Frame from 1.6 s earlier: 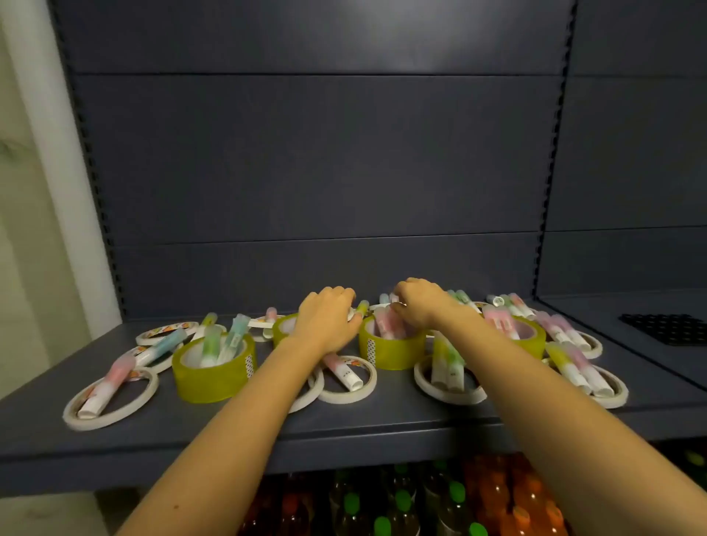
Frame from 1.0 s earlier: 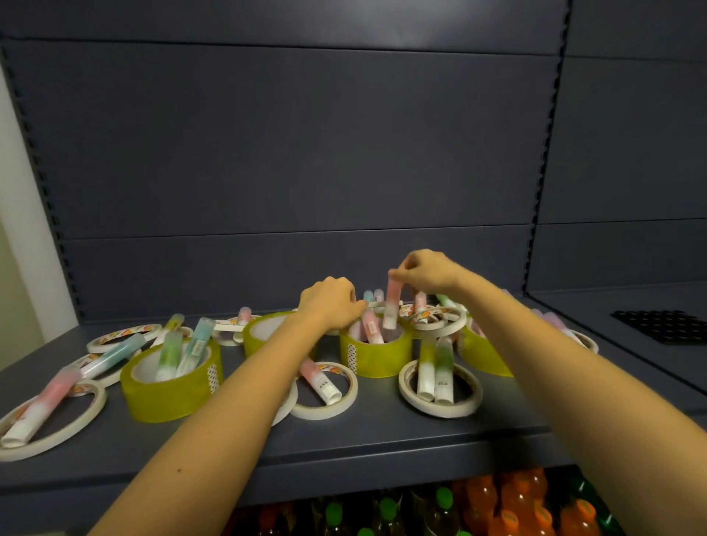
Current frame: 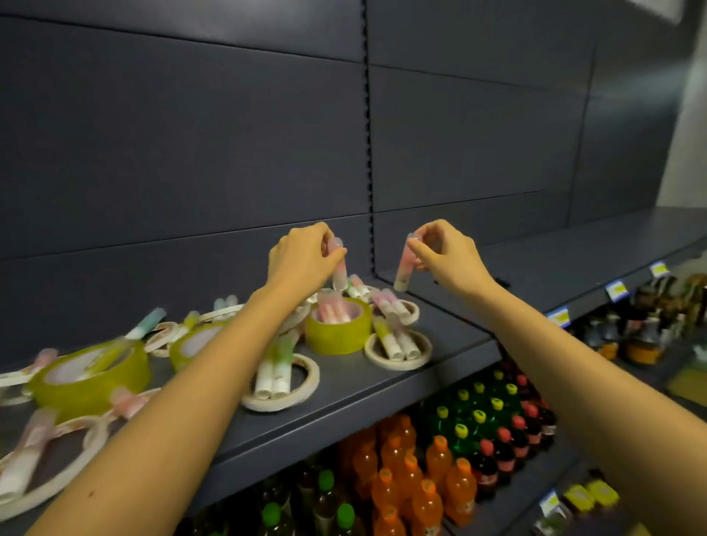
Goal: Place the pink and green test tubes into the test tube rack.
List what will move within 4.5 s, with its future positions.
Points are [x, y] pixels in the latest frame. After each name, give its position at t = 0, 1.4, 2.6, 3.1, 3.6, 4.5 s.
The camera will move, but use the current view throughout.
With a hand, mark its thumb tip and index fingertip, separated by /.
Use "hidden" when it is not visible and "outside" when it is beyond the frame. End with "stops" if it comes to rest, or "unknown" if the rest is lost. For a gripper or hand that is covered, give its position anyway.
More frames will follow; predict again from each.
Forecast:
pink and white tube: [405, 264] [471, 251] [452, 261] stops
pink and white tube: [338, 265] [449, 259] [446, 265] stops
lilac-pink and white tube: [395, 303] [395, 303] [395, 303] [395, 303] [395, 303] [432, 269]
left hand: [340, 242]/[333, 245] [453, 245]/[444, 242] [438, 226]/[423, 220] [396, 242]/[380, 246] [356, 267]/[338, 275] [401, 289]/[383, 289]
right hand: [410, 235]/[415, 238] [475, 231]/[473, 232] [451, 238]/[446, 239] [442, 228]/[430, 228] [391, 277]/[398, 283] [424, 249]/[428, 252]

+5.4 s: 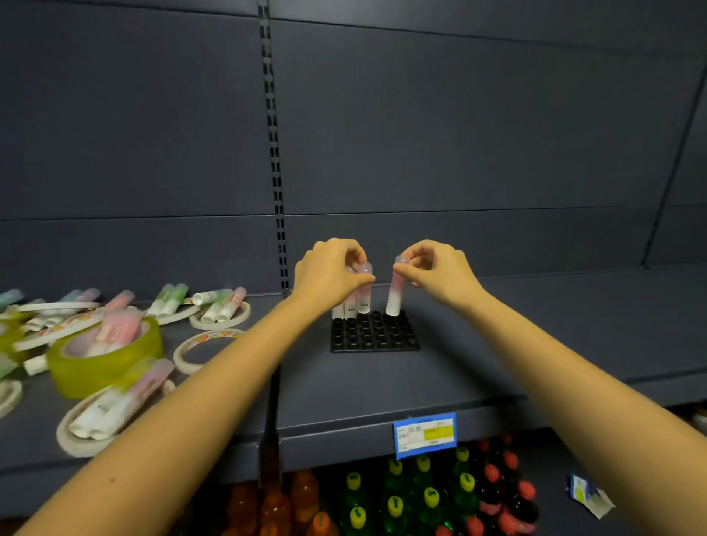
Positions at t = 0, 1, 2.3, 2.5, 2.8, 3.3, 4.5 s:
lilac-pink and white tube: [395, 287] [379, 289] stops
pink and white tube: [125, 329] [125, 329] [125, 329] [125, 329] [127, 329] [139, 292] [417, 280]
pink and white tube: [107, 332] [107, 332] [107, 332] [107, 332] [107, 332] [116, 333] [364, 285]
left hand: [375, 274]/[365, 264] [366, 261]/[364, 261] [41, 303]/[49, 306] [36, 308]/[45, 315] [50, 306]/[60, 321] [126, 315]/[89, 325] [377, 277]/[368, 271]
right hand: [393, 264]/[400, 262] [377, 268]/[381, 260] [166, 303]/[175, 305] [121, 310]/[150, 310] [105, 323]/[140, 319] [136, 266]/[146, 255] [415, 262]/[418, 252]

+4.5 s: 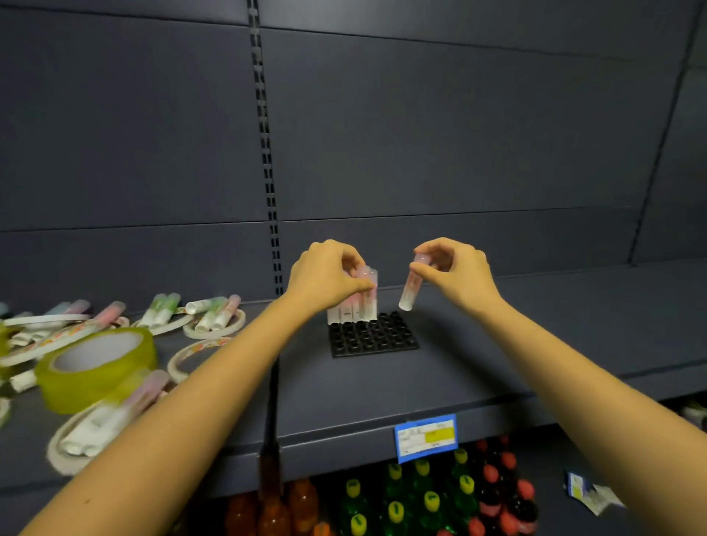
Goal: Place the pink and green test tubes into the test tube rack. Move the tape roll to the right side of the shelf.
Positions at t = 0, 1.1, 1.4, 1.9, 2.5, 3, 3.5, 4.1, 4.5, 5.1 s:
pink and white tube: [413, 283] [404, 287] [399, 293] stops
pink and white tube: [361, 290] [386, 296] stops
thin white tape roll: [50, 341] [50, 341] [50, 341] [50, 341] [50, 341] [50, 341] [55, 312] [195, 303] [282, 300] [562, 319]
wide yellow tape roll: [97, 368] [97, 368] [97, 368] [97, 368] [97, 368] [97, 368] [97, 368] [120, 358] [153, 308] [424, 312]
left hand: [373, 281]/[365, 275] [388, 267]/[382, 265] [374, 268]/[376, 254] [294, 273]/[296, 273] [90, 298]/[92, 303] outside outside [101, 334]/[94, 323] [132, 283]/[113, 291] [394, 293]/[373, 302]
right hand: [411, 265]/[413, 255] [402, 270]/[408, 257] [396, 269]/[400, 267] [389, 243]/[403, 273] [211, 269]/[218, 287] [74, 303]/[114, 316] [81, 284]/[114, 282] [209, 279]/[255, 288] [304, 275]/[329, 292] [586, 297]/[614, 314]

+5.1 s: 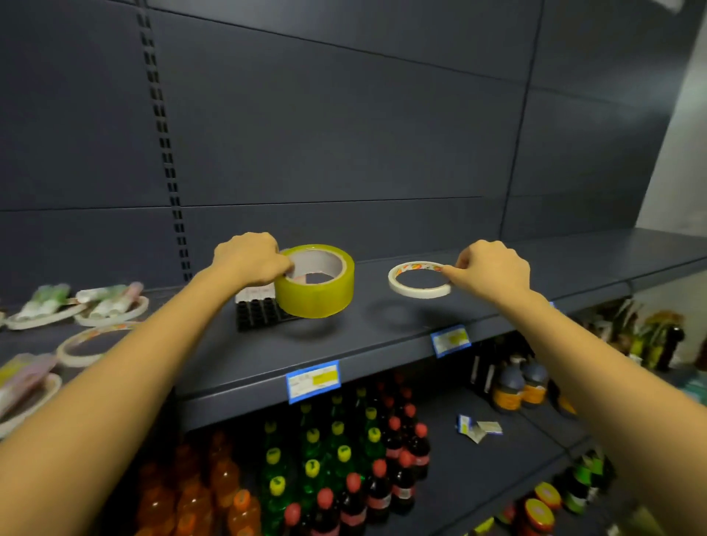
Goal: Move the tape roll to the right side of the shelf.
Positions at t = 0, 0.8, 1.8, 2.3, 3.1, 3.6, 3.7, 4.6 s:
thin white tape roll: [421, 280] [512, 272] [501, 278] stops
wide yellow tape roll: [315, 281] [439, 280] stops
yellow and white tube: outside outside outside outside outside outside outside [82, 313]
lilac-pink and white tube: [22, 384] [22, 384] [22, 384] [22, 384] [22, 384] [1, 403] [12, 391] [194, 297]
left hand: [290, 266]/[269, 275] [418, 267]/[409, 271] [381, 262]/[364, 265] [244, 378]/[204, 380] outside outside outside [87, 291]/[78, 288]
right hand: [436, 261]/[456, 274] [522, 261]/[537, 273] [421, 261]/[405, 249] [312, 337]/[278, 319] [33, 375]/[73, 366] outside/[44, 371] outside/[36, 368] [196, 277]/[205, 268]

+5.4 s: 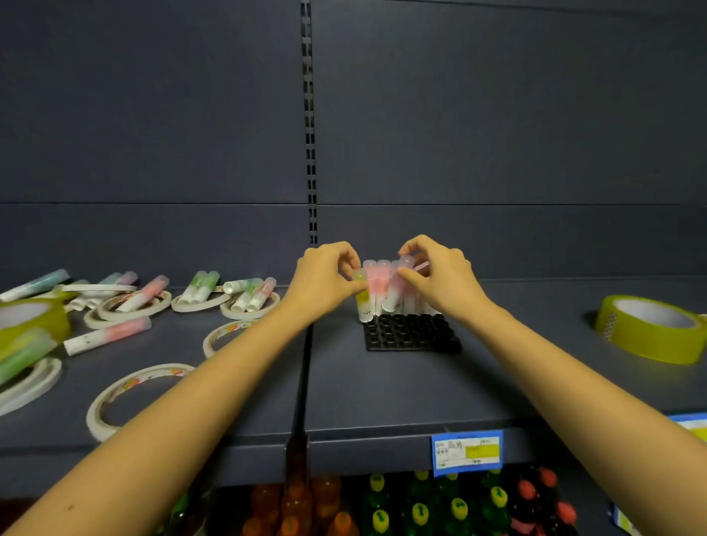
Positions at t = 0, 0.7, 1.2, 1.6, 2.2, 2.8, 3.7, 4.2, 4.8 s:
lilac-pink and white tube: [397, 285] [385, 295] stops
thin white tape roll: [141, 401] [141, 401] [141, 401] [141, 401] [180, 375] [459, 355] outside outside outside
thin white tape roll: [232, 339] [232, 339] [232, 339] [232, 339] [277, 325] [592, 378] outside outside outside
left hand: [370, 282]/[359, 270] [376, 264]/[364, 255] [274, 258]/[269, 264] [161, 293]/[151, 304] [170, 352]/[128, 372] [427, 326]/[385, 342] outside outside/[698, 305] outside/[683, 277]
right hand: [399, 268]/[400, 255] [380, 266]/[384, 259] [354, 238]/[363, 240] [263, 309]/[284, 309] [306, 306]/[327, 320] [615, 351]/[644, 379] outside outside outside

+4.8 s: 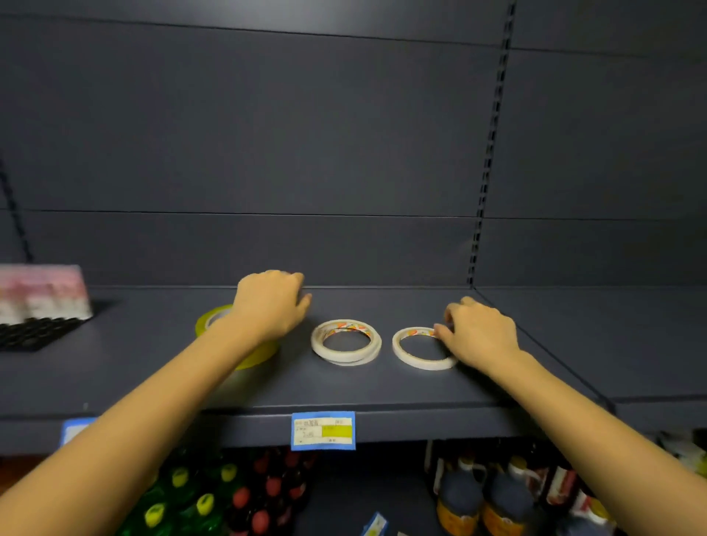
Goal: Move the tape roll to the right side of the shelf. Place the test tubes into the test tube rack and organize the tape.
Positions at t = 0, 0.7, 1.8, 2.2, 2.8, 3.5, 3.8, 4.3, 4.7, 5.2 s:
thin white tape roll: [425, 347] hidden hidden hidden hidden hidden outside hidden hidden hidden
green and white tube: outside outside outside outside outside outside outside outside outside [7, 304]
pink and white tube: outside outside outside outside outside outside outside outside [24, 294] [21, 296]
left hand: [310, 286]/[296, 286] outside outside outside outside outside outside outside outside [3, 267]/[21, 257]
right hand: [435, 317]/[448, 314] outside outside outside outside outside outside outside/[5, 267] [11, 281]/[25, 269] [5, 276]/[29, 263]

